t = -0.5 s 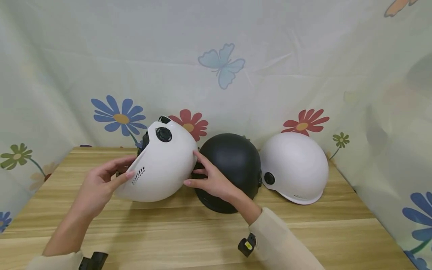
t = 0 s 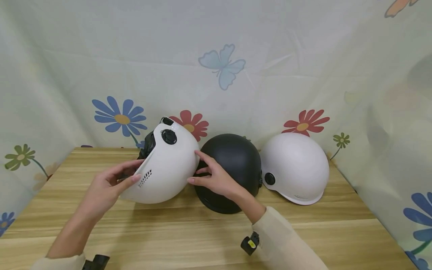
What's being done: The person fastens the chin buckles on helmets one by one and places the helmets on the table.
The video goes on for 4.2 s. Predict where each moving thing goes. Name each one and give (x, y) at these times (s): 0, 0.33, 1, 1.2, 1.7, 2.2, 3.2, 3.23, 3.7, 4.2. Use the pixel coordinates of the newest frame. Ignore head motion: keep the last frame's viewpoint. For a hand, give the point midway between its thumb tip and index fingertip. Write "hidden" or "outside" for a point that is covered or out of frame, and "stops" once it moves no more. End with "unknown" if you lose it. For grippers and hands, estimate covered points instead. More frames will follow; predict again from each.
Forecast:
white helmet: (162, 163) (162, 163) (155, 163) (153, 163) (152, 166) (151, 167) (153, 172) stops
left hand: (140, 167) (144, 170) (159, 186) (161, 190) (161, 196) (160, 200) (112, 158) (111, 157) (108, 152) (109, 155)

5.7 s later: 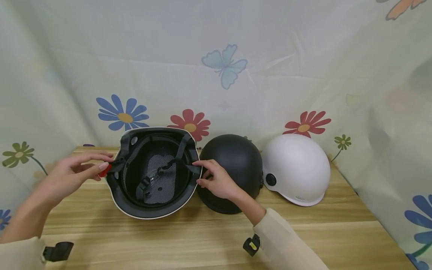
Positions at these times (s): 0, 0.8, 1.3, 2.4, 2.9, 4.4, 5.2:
left hand: (108, 163) (114, 164) (118, 161) (120, 160) (121, 161) (125, 174) (118, 174)
right hand: (192, 172) (192, 172) (191, 172) (191, 172) (191, 172) (175, 174) (164, 187)

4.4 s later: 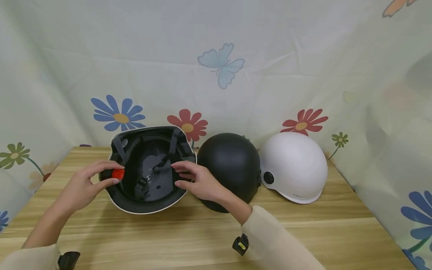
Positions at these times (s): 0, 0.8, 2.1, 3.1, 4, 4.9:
white helmet: (151, 170) (154, 173) (154, 175) (157, 178) stops
left hand: (121, 174) (114, 173) (110, 179) (114, 183) stops
right hand: (172, 173) (161, 186) (151, 179) (145, 188) (139, 197) (140, 198)

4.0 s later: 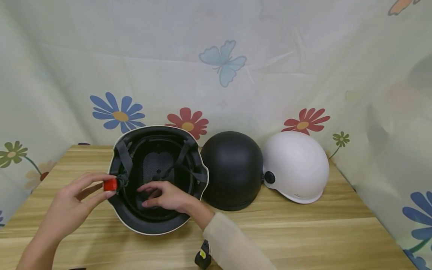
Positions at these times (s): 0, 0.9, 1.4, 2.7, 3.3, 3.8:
white helmet: (157, 178) (157, 179) (155, 178) (153, 172) stops
right hand: (139, 197) (140, 198) (144, 187) (168, 175) stops

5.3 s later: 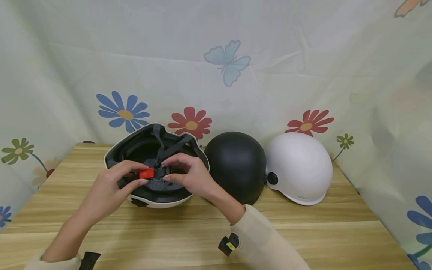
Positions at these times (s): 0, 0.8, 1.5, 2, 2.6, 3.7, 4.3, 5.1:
left hand: (145, 175) (144, 174) (148, 173) (143, 174) (130, 173) (141, 183) (166, 205) (153, 198)
right hand: (161, 171) (162, 171) (160, 173) (162, 175) (183, 168) (194, 172) (192, 173) (190, 172)

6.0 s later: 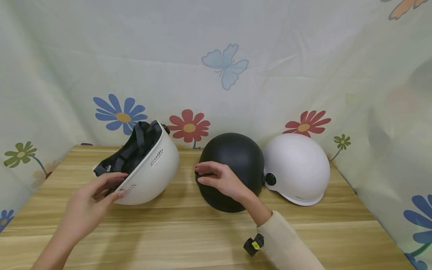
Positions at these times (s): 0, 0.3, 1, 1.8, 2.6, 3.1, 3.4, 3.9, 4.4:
white helmet: (142, 164) (145, 163) (143, 159) (135, 162) (143, 168) (142, 170) (144, 169) (145, 170) (150, 168)
left hand: (126, 183) (117, 172) (110, 166) (99, 167) (106, 173) (102, 180) (108, 180) (110, 182) (116, 180)
right hand: (194, 173) (194, 173) (194, 175) (189, 179) (189, 180) (187, 180) (186, 180) (183, 178) (183, 176)

